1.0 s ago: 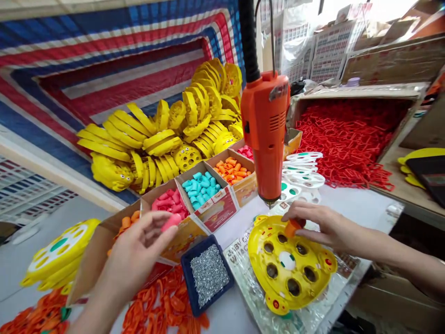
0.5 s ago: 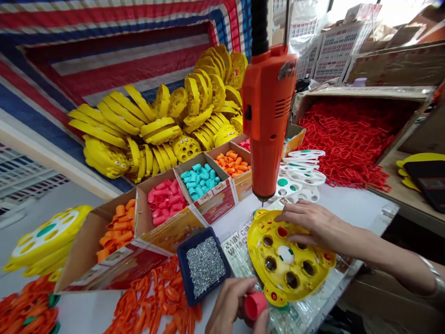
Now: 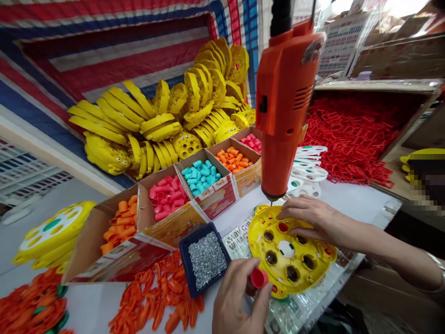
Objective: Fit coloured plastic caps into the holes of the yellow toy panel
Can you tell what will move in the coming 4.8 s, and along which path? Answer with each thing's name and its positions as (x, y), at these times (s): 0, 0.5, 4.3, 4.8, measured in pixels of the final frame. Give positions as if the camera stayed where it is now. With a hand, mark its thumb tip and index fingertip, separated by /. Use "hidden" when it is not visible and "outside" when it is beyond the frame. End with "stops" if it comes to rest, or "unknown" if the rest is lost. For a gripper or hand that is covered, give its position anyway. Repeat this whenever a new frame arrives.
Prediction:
pink plastic cap: (258, 279) (257, 252) (269, 235) (269, 235)
teal plastic cap: hidden hidden (251, 274) (267, 261)
orange plastic cap: hidden hidden (326, 161) (330, 206)
left hand: (262, 281)/(261, 259) (259, 254)/(262, 243) (256, 275)/(246, 246) (265, 266)/(265, 238)
right hand: (289, 230)/(278, 223) (287, 227)/(278, 225) (332, 153)/(320, 159) (335, 210)/(319, 205)

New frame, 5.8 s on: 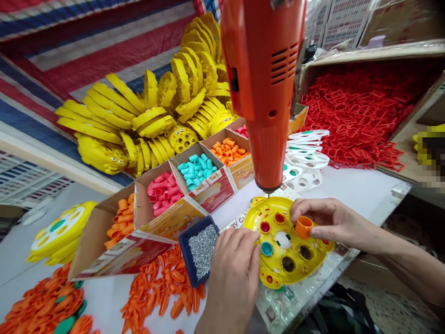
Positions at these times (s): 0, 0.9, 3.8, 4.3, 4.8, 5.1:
orange plastic cap: (304, 226) (281, 255) (288, 262) stops
pink plastic cap: hidden hidden (216, 195) (236, 215) (259, 239) (275, 255)
teal plastic cap: hidden hidden hidden hidden (281, 89) (326, 97)
left hand: (252, 247)/(261, 239) (277, 262)/(266, 229) (218, 189)/(211, 186) unknown
right hand: (305, 235)/(293, 224) (285, 268)/(266, 251) unknown

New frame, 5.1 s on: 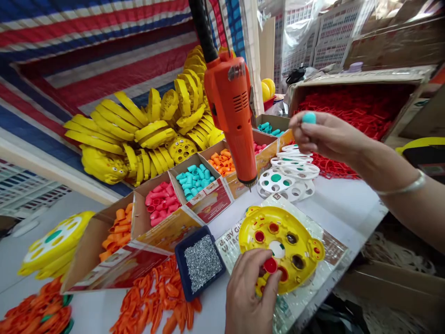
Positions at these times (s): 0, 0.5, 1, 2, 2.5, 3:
pink plastic cap: (269, 265) (294, 258) (296, 259) (300, 262) hidden hidden
teal plastic cap: (309, 119) (336, 198) (325, 211) (316, 227) (321, 254) (296, 251)
left hand: (271, 270)/(273, 255) (293, 260)/(304, 257) (296, 271)/(319, 251) (304, 270)/(310, 266) (302, 255)/(310, 238) (293, 260)/(292, 243)
right hand: (296, 126)/(290, 128) (330, 206)/(318, 206) (320, 218)/(308, 218) (303, 236)/(295, 232) (304, 265)/(275, 219) (299, 263)/(287, 248)

